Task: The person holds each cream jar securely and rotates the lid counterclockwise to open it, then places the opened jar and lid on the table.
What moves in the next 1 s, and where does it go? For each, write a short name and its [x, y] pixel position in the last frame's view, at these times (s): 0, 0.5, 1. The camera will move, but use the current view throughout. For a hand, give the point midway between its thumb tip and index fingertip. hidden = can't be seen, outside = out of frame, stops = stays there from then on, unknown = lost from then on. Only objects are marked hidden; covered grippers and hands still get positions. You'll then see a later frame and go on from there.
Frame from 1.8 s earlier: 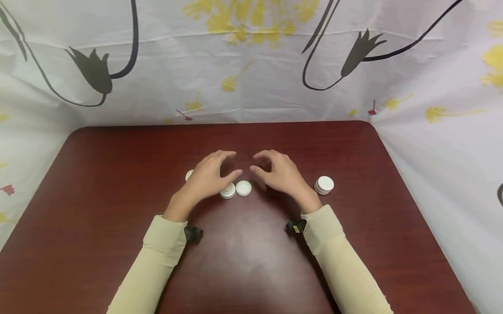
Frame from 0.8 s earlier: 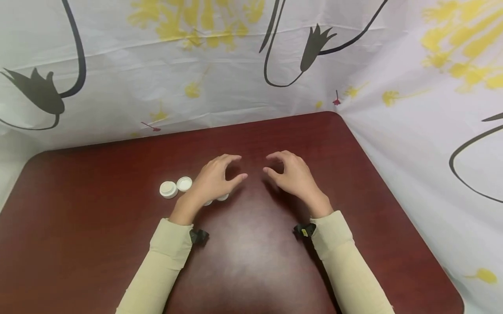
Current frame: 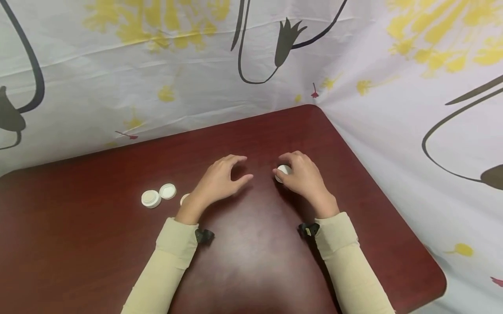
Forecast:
small white cream jar: [281, 175] [278, 175] [252, 173]
round white jar lid: [284, 172] [280, 170] [255, 168]
right hand: [282, 165] [280, 169] [255, 168]

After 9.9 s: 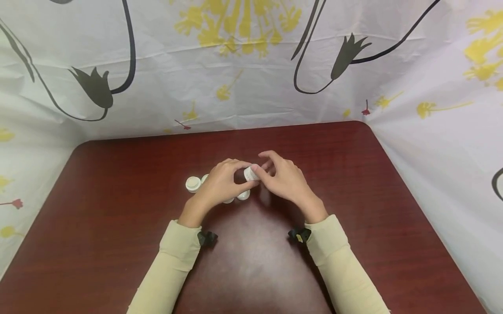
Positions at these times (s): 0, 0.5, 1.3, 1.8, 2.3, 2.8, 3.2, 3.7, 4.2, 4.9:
round white jar lid: [254, 172] [254, 172] [255, 171] [255, 171] [256, 171] [256, 171] [255, 171] [256, 171] [256, 171] [267, 164]
right hand: [260, 162] [261, 167] [259, 170] [258, 168] [258, 171] [257, 172] [258, 172] [258, 169] [257, 172] [268, 163]

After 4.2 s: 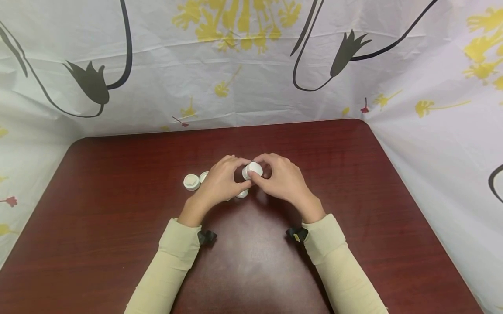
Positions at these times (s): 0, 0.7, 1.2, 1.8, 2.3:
round white jar lid: [255, 169] [266, 162] [266, 170] stops
right hand: [256, 170] [267, 161] [270, 169] [272, 176] [271, 175]

